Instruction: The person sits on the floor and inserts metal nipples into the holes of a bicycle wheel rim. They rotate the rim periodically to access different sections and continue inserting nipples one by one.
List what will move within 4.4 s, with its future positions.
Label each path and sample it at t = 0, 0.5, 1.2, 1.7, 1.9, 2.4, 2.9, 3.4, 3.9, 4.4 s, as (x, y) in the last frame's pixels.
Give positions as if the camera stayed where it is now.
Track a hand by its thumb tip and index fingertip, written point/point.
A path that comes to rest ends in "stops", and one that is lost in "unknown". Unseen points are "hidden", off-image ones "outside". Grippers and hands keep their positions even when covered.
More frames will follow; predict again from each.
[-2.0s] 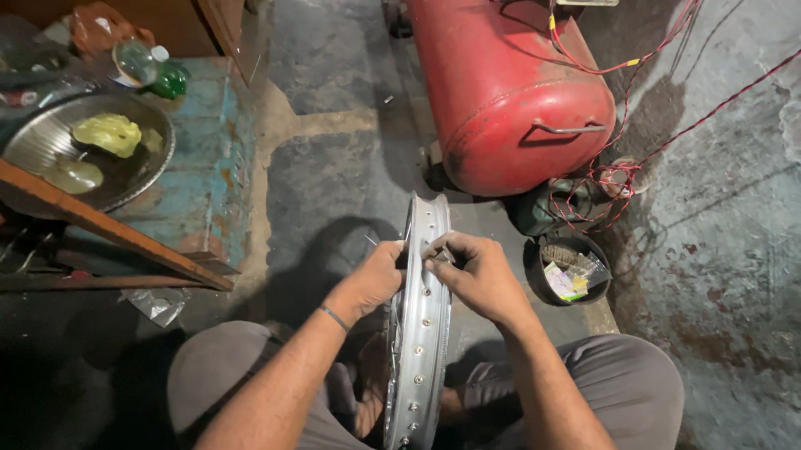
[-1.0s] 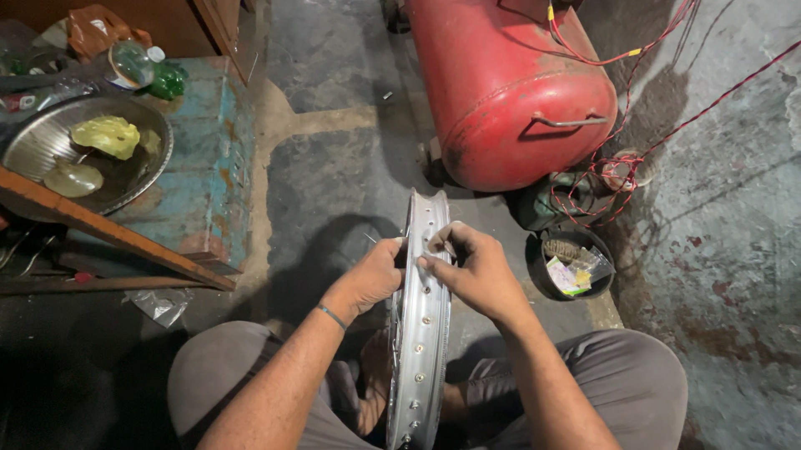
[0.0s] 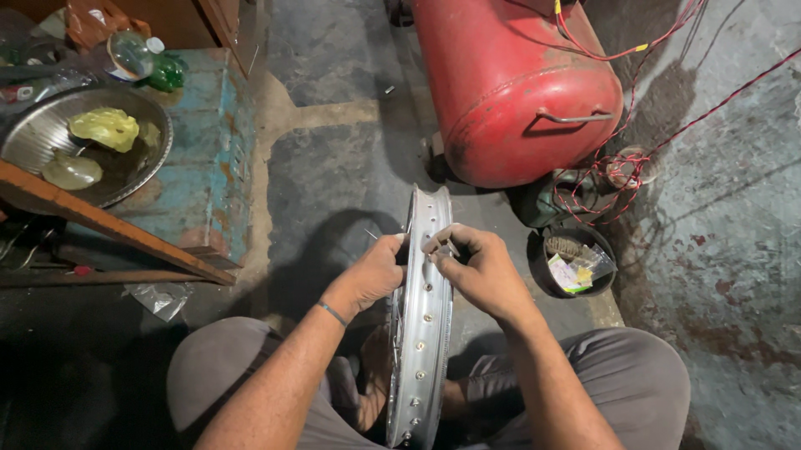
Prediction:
small flat metal spoke tool: (444, 249) (448, 249) (513, 220) (499, 246) (495, 254) (485, 266) (472, 280) (473, 243) hidden hidden
left hand: (427, 271)/(433, 254) (428, 270)/(435, 256) (391, 226)/(390, 218) (445, 288)/(441, 285) (443, 281)/(424, 272) (441, 282)/(415, 290) (439, 280)/(424, 285) (441, 278)/(426, 284) (440, 277)/(423, 286) (435, 277)/(426, 274)
right hand: (434, 259)/(431, 252) (432, 260)/(433, 247) (486, 217)/(492, 216) (490, 285)/(505, 287) (488, 234)/(492, 240) (470, 268)/(456, 267) (475, 273)/(469, 277) (467, 248)/(459, 250) (462, 319)/(455, 318) (448, 321)/(444, 302)

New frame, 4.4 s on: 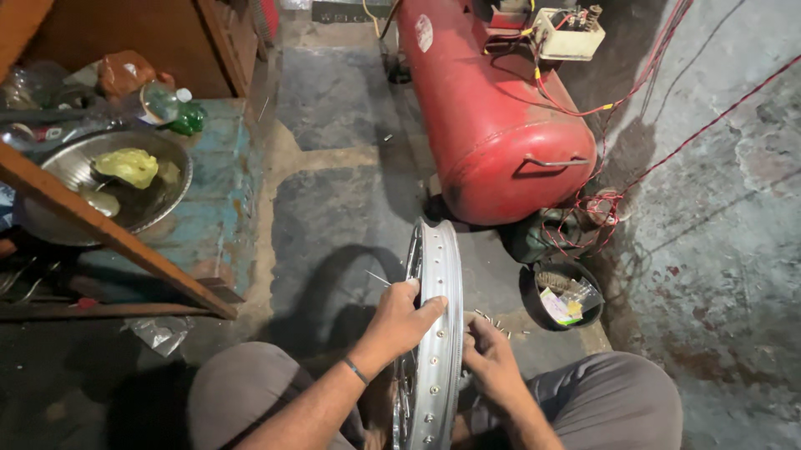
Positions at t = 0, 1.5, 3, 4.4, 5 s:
silver spoked wheel rim: (434, 336) (426, 338) (424, 341) (426, 326) (424, 323)
small flat metal spoke tool: hidden (456, 415) (453, 416) (442, 271) (447, 261)
left hand: (442, 300)/(432, 298) (428, 276)/(420, 268) (406, 265)/(407, 267) (422, 280)/(419, 277) (432, 276)/(431, 256)
right hand: (453, 344)/(448, 326) (435, 432)/(433, 410) (432, 434)/(432, 411) (429, 277)/(438, 259) (440, 274)/(437, 263)

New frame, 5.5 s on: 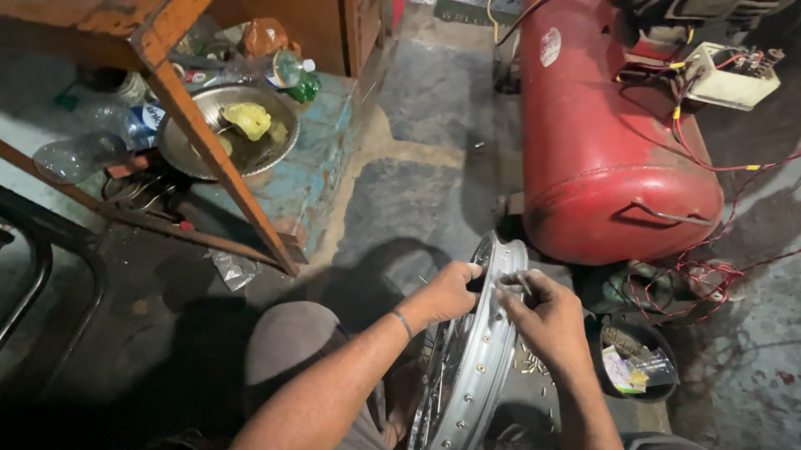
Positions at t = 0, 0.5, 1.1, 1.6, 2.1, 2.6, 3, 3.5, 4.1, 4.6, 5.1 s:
left hand: (493, 298)/(500, 283) (490, 299)/(494, 288) (491, 297)/(497, 289) (496, 293)/(500, 283) (489, 300)/(502, 292) (493, 299)/(498, 292) (489, 299)/(497, 291) (493, 302)/(495, 294) (489, 300)/(493, 290) (489, 301)/(491, 290) (456, 294)/(460, 285)
right hand: (502, 295)/(508, 285) (502, 299)/(514, 291) (505, 295)/(520, 288) (506, 288)/(517, 279) (505, 298)/(511, 284) (505, 293)/(513, 277) (505, 293)/(512, 281) (509, 293)/(513, 283) (503, 295)/(508, 282) (519, 288)/(527, 276) (529, 348)/(543, 351)

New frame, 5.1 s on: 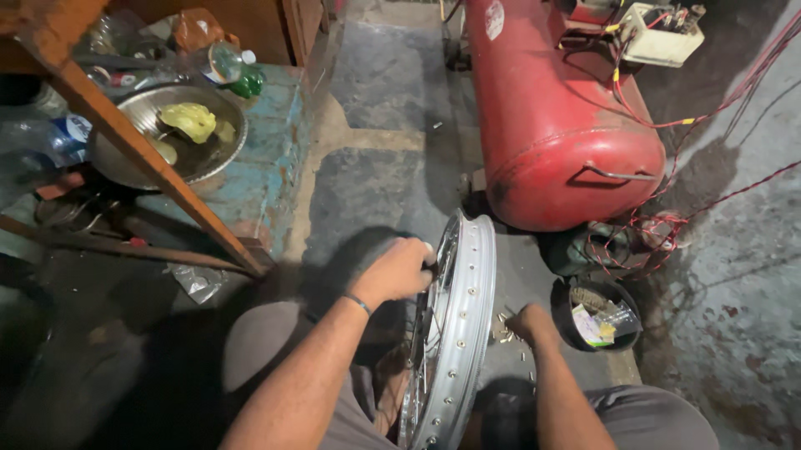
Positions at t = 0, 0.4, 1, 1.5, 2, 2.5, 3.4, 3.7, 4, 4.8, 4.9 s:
small flat metal spoke tool: hidden hidden hidden (492, 315) (503, 283) (531, 316) (465, 411) stops
left hand: (427, 275)/(430, 266) (460, 265)/(463, 275) (469, 287)/(457, 297) (470, 289)/(469, 293) (470, 290)/(471, 292) (441, 270)/(452, 271) (445, 254)/(457, 266) (454, 261)/(456, 251) (440, 244)/(449, 262) (436, 241)/(453, 252) (449, 254)/(457, 254)
right hand: (505, 318)/(518, 319) (512, 276)/(527, 276) (472, 318)/(473, 305) (480, 314)/(477, 315) (512, 284)/(509, 278) (547, 294)/(540, 302) (439, 410)/(433, 403) (432, 407)/(430, 404) (433, 411)/(428, 397) (433, 418)/(430, 399) (433, 418)/(433, 396)

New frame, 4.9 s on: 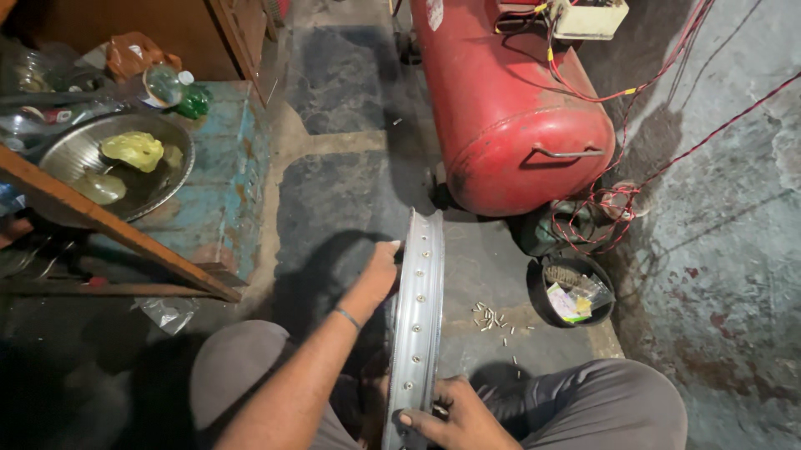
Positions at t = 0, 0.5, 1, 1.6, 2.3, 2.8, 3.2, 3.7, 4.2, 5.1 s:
small flat metal spoke tool: (439, 410) (440, 411) (440, 410) (440, 410) (467, 388) (476, 338) (481, 310) (476, 313) (470, 314) (466, 318)
left hand: (412, 253)/(420, 252) (415, 258)/(416, 251) (405, 240)/(418, 250) (410, 255)/(418, 255) (405, 240)/(413, 248) (403, 241)/(402, 247) (403, 244)/(411, 253) stops
right hand: (406, 422)/(405, 399) (407, 420)/(403, 397) (407, 418)/(405, 396) (408, 422)/(407, 401) (450, 449)/(474, 424) outside (457, 310)/(477, 320) (455, 310)/(476, 320) (451, 312)/(471, 321) (448, 315)/(468, 322)

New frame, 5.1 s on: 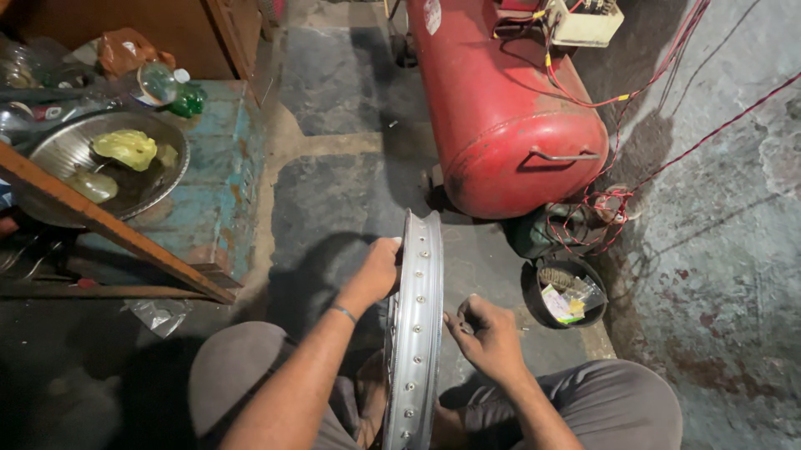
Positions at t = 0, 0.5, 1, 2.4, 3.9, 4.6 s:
small flat metal spoke tool: (466, 319) (465, 318) (464, 318) (435, 254) (476, 300) (470, 283)
left hand: (413, 257)/(412, 254) (398, 237)/(402, 252) (408, 248)/(408, 249) (413, 267)/(410, 259) (410, 288)/(421, 288) (397, 289)/(409, 285)
right hand: (448, 316)/(467, 323) (446, 316)/(467, 322) (446, 318)/(466, 322) (422, 263)/(429, 252) (469, 294)/(476, 290) (462, 285)/(468, 284)

